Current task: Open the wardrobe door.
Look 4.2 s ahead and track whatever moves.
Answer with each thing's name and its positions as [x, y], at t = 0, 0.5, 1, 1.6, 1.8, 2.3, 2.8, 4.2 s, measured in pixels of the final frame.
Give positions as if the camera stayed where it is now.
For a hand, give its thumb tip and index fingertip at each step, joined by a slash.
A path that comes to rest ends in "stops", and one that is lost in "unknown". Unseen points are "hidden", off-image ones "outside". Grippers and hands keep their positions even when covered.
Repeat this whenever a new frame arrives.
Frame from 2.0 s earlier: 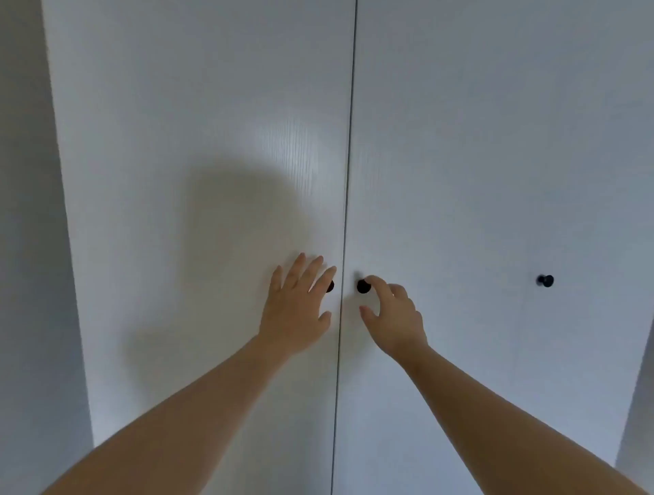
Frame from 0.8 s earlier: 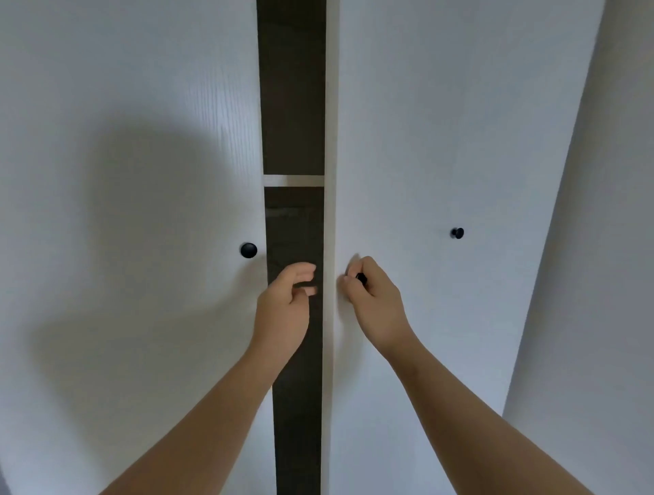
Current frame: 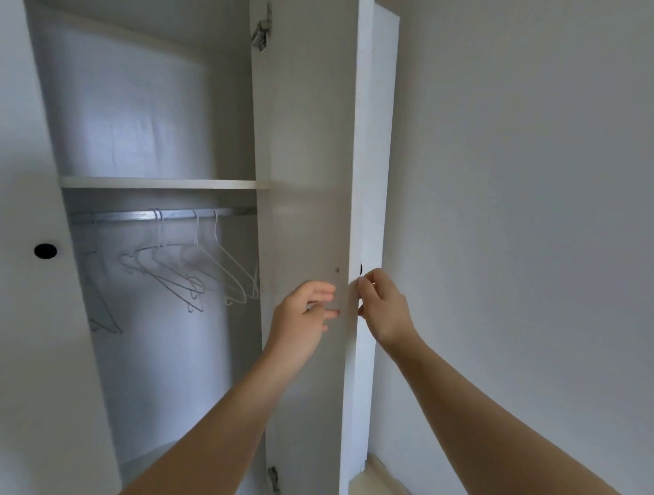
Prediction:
white wardrobe door with black knob: [312, 245] [344, 230] stops
white wardrobe door with black knob: [36, 276] [36, 276] [36, 276] [36, 276] outside outside outside hidden
left hand: [315, 304]/[338, 289] [328, 305]/[342, 293] [197, 296]/[210, 285] [54, 262]/[54, 246] [58, 254]/[59, 250] [15, 268]/[18, 269] outside unknown
right hand: [363, 277]/[359, 293] [385, 296]/[380, 285] [253, 289]/[243, 294] [132, 276]/[124, 281] [124, 276]/[113, 280] [80, 294]/[67, 301] outside unknown

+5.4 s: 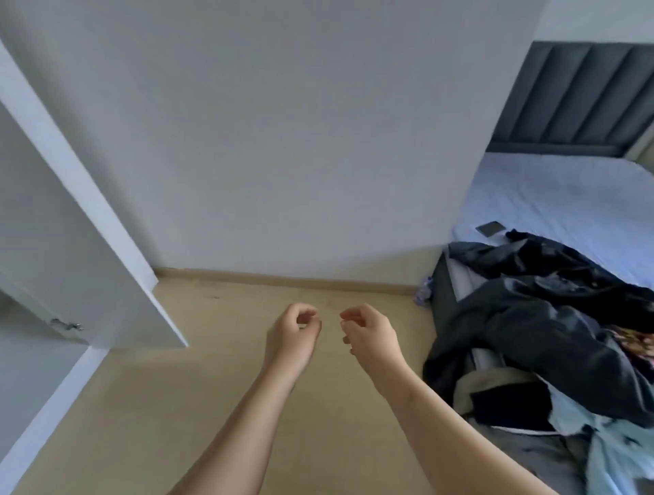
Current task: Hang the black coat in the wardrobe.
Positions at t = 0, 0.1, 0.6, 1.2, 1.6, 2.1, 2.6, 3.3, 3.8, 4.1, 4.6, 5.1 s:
black coat: [552, 337] [552, 337] [552, 337] [552, 337] [552, 337] [550, 335] [570, 308] [609, 216] [627, 148] [644, 140] outside [619, 158]
left hand: [317, 318]/[320, 310] [376, 328]/[381, 320] [519, 334]/[527, 331] [576, 295]/[583, 297] [609, 318]/[610, 318] [605, 360]/[606, 338] [630, 322]/[625, 297] outside outside outside outside outside
right hand: [345, 323]/[338, 316] [409, 335]/[404, 330] [570, 365]/[559, 355] [621, 334]/[612, 324] outside [637, 380]/[636, 383] outside outside outside outside outside outside

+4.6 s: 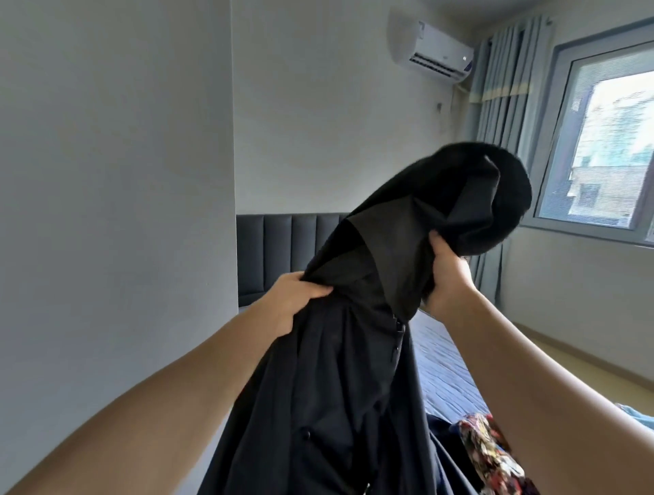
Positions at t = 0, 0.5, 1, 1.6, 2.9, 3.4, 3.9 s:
black coat: [353, 337] [326, 356] [339, 381] [364, 375] [354, 384] [341, 387] [301, 371]
left hand: [335, 294]/[332, 287] [358, 251]/[367, 261] [287, 277]/[284, 259] [317, 293]/[319, 294] [372, 308]/[360, 264] [290, 271]/[298, 274] [330, 221]/[344, 228]
right hand: [422, 226]/[418, 234] [336, 348]/[340, 320] [387, 275]/[376, 285] [422, 252]/[402, 259] [400, 288]/[402, 290] [416, 278]/[426, 285] [323, 287]/[326, 272]

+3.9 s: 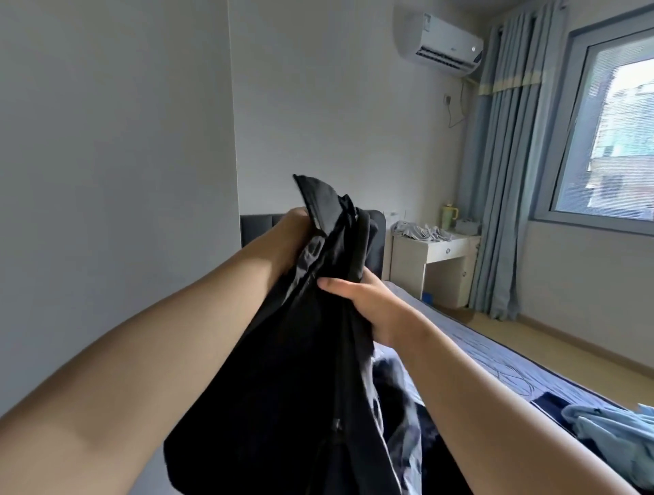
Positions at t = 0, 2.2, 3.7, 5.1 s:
black coat: [301, 367] [353, 368] [180, 423] hidden
left hand: [322, 218]/[333, 224] [355, 354]/[351, 279] [133, 262]/[131, 280] unknown
right hand: [315, 284]/[320, 269] [377, 277]/[375, 278] [229, 278]/[232, 289] unknown

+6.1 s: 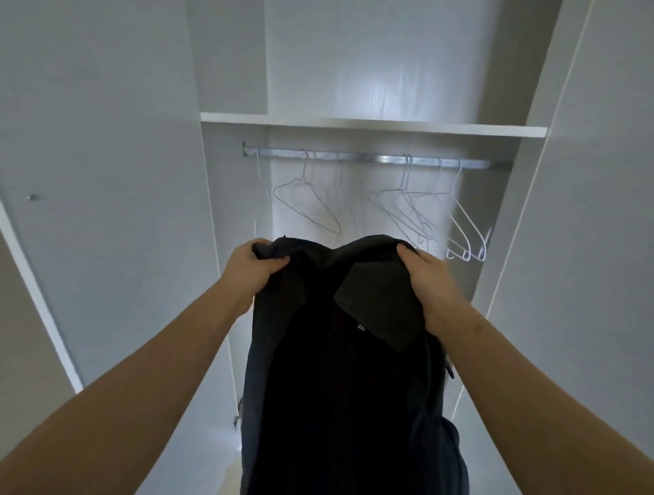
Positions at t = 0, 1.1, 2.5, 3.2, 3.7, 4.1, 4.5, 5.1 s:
black coat: [347, 367] [229, 246] [242, 244] [277, 291] [335, 310] [375, 330] [355, 314] [316, 291]
white wire hanger: [257, 199] [257, 199] [260, 182] [290, 232] [350, 263] [402, 283] [410, 274] [406, 280]
left hand: [286, 259]/[284, 250] [208, 177]/[218, 183] [224, 187]/[227, 194] [289, 214]/[293, 221] [331, 214]/[337, 220] [390, 234]/[385, 237] [366, 220]/[357, 219] [325, 196]/[319, 197]
right hand: [400, 241]/[389, 250] [264, 212]/[255, 229] [262, 202]/[256, 208] [317, 250]/[312, 255] [386, 310]/[381, 314] [398, 251]/[392, 251] [428, 247]/[418, 247] [413, 254]/[403, 258]

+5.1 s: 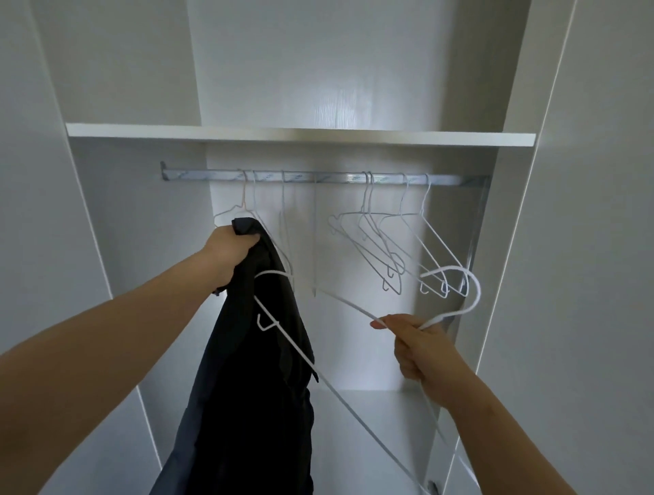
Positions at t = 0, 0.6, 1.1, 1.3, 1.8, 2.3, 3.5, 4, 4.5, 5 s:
black coat: [250, 378] [296, 383] [342, 386] [349, 390] [310, 360] [275, 329] [252, 349] [275, 373] [306, 368] [318, 372]
white wire hanger: [378, 357] [337, 369] [368, 352] [382, 346] [366, 267] [337, 223] [271, 252] [302, 287] [309, 275] [329, 278]
left hand: [257, 236]/[252, 236] [336, 258]/[343, 258] [346, 309]/[344, 289] [366, 301]/[375, 265] [337, 229]/[338, 211] [295, 180]/[296, 151] [237, 211]/[230, 205] [265, 243]/[248, 248] [272, 251]/[264, 254] [292, 258]/[290, 254]
right hand: [386, 318]/[372, 328] [341, 318]/[334, 302] [369, 299]/[377, 305] [381, 289]/[386, 294] [422, 308]/[410, 312] [345, 315]/[349, 271] [383, 306]/[379, 317] [393, 251]/[383, 255] [367, 249]/[364, 266] [360, 256]/[373, 292]

